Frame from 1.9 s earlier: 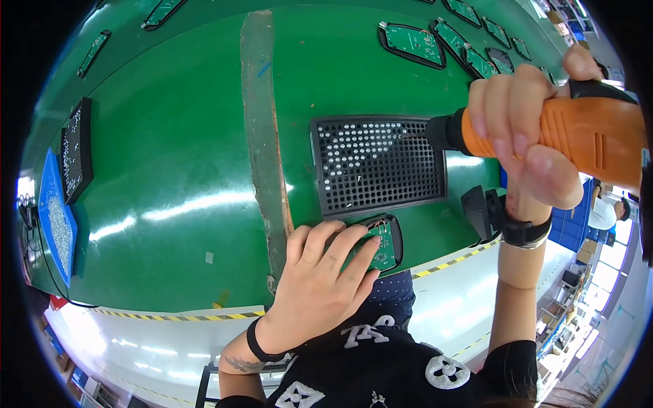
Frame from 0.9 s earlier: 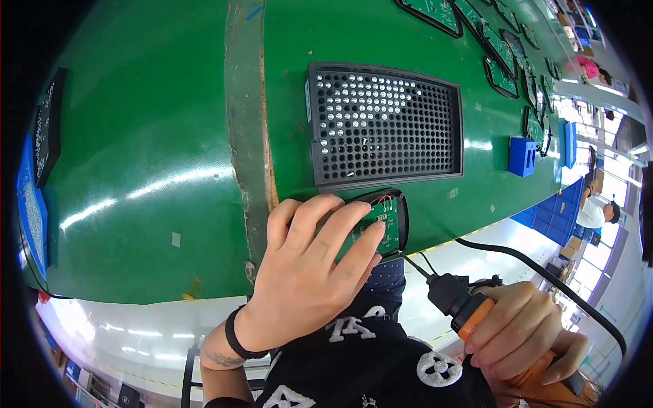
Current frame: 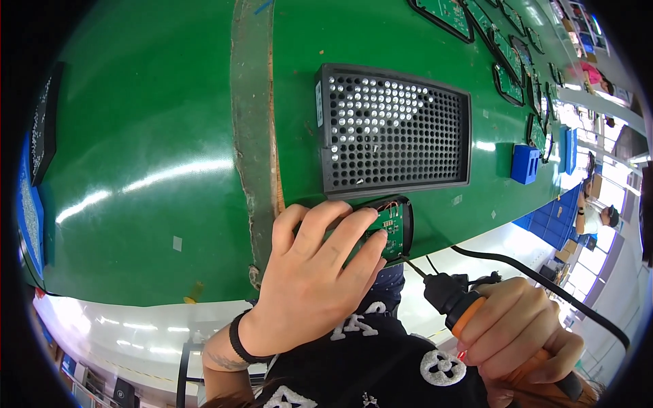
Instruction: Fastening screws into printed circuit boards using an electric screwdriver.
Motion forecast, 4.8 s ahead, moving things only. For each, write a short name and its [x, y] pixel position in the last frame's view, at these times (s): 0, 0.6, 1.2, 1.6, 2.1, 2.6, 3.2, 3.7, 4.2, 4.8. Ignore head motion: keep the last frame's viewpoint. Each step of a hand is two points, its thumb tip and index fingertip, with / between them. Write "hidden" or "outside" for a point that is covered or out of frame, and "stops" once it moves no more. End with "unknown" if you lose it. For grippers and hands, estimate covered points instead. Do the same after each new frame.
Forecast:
orange electric screwdriver: [500, 339] [572, 126] [570, 125] [566, 124] [571, 128] [498, 339] [499, 335] [485, 338] [508, 348] [590, 289]
green circuit board in black housing: [375, 232] [397, 233] [393, 235] [391, 233] [391, 234] [392, 234] [393, 233] [389, 235] [389, 235] outside
left hand: [365, 263]/[381, 240] [373, 255]/[375, 222] [365, 254]/[363, 221] [363, 251]/[356, 218] [362, 250]/[356, 219] [362, 251]/[360, 218] [363, 253]/[362, 218] [362, 253]/[362, 219] [364, 249]/[367, 218] outside

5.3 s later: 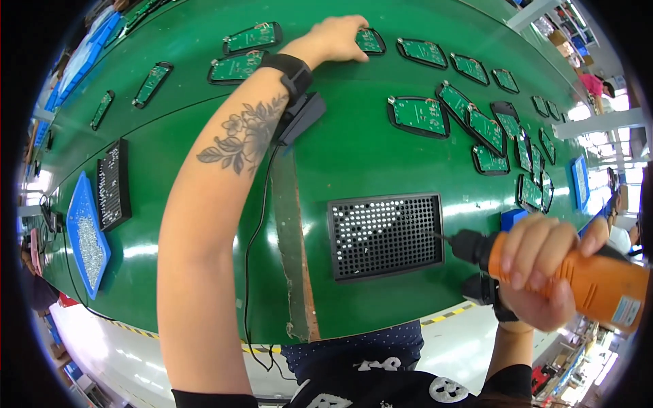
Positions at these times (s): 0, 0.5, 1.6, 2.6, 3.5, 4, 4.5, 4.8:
orange electric screwdriver: [546, 271] [520, 219] [508, 250] [456, 372] [432, 372] [488, 341] [484, 340] [480, 340]
green circuit board in black housing: [363, 41] [354, 302] [371, 299] stops
left hand: [362, 53]/[358, 24] [336, 332]/[353, 303] [369, 323]/[374, 305] [361, 319]/[365, 305] [360, 321]/[363, 307] stops
right hand: [567, 291]/[590, 239] [543, 216]/[551, 173] [539, 267]/[552, 218] outside/[493, 402] outside [494, 382]/[531, 343] [490, 376]/[522, 342] [487, 376]/[517, 341]

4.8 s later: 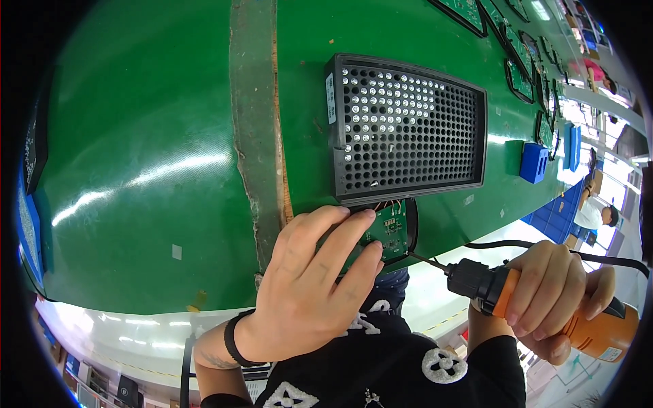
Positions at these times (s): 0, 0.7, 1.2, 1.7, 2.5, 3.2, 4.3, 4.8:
orange electric screwdriver: [541, 304] [490, 354] [498, 338] [574, 195] [585, 230] [480, 363] [590, 300] hidden
green circuit board in black housing: [380, 233] [380, 233] [379, 236] [383, 239] [382, 239] [385, 239] [380, 116] hidden
left hand: [366, 264]/[364, 247] [357, 263]/[367, 247] [358, 269]/[362, 250] [333, 258]/[322, 231] [341, 260]/[329, 232] [344, 262]/[333, 234] [310, 105]/[287, 43] outside
right hand: [549, 352]/[586, 310] outside/[525, 403] outside/[540, 387] [609, 286]/[615, 255] unknown

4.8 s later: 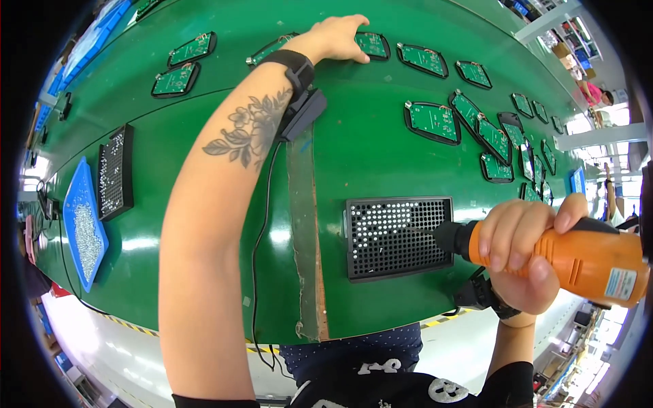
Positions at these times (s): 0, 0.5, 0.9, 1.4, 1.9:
orange electric screwdriver: [541, 255] [532, 237] [515, 237] [500, 372] [470, 366]
green circuit board in black housing: [367, 45] [377, 304] [373, 302] [382, 292] hidden
left hand: [363, 59]/[362, 27] [358, 344]/[377, 312] [370, 334]/[376, 310] [368, 321]/[381, 304] unknown
right hand: [538, 274]/[565, 216] [541, 243]/[556, 202] [532, 241]/[544, 196] [519, 406]/[515, 407] outside/[507, 394]

